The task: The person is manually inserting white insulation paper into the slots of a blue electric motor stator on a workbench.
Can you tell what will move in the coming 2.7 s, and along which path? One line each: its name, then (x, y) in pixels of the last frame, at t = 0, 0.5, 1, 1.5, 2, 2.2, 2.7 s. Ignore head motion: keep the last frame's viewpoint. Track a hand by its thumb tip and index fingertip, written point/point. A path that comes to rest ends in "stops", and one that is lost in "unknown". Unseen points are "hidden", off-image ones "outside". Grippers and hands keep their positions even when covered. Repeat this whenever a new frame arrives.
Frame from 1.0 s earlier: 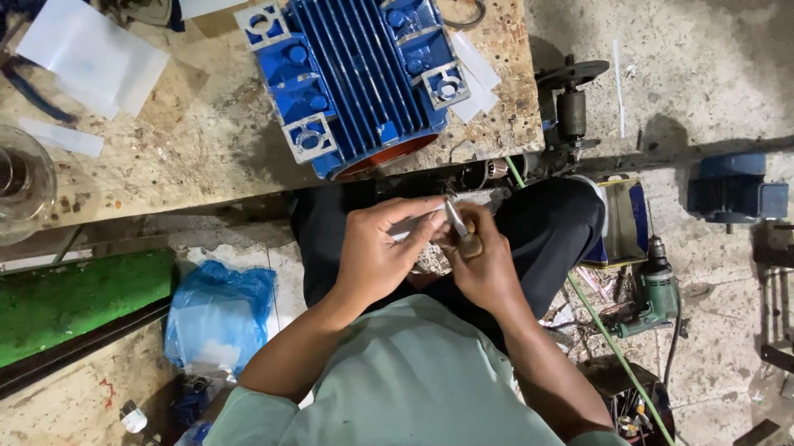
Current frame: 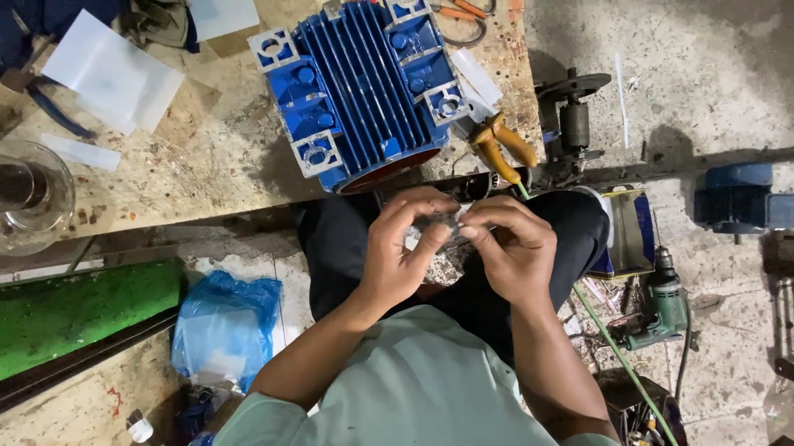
small white insulation paper piece: (449, 223) (444, 230) (451, 224) (458, 217) (471, 222) (456, 229) hidden
left hand: (448, 223)/(453, 205) (455, 228)/(460, 215) (456, 235)/(475, 225) (450, 227)/(455, 209) (459, 232)/(454, 208) (457, 230)/(460, 218) (453, 243)/(452, 228)
right hand: (460, 223)/(466, 220) (468, 222)/(473, 215) (477, 217)/(465, 208) (473, 215)/(459, 190) (477, 220)/(489, 202) (469, 223)/(474, 218) (465, 233)/(461, 215)

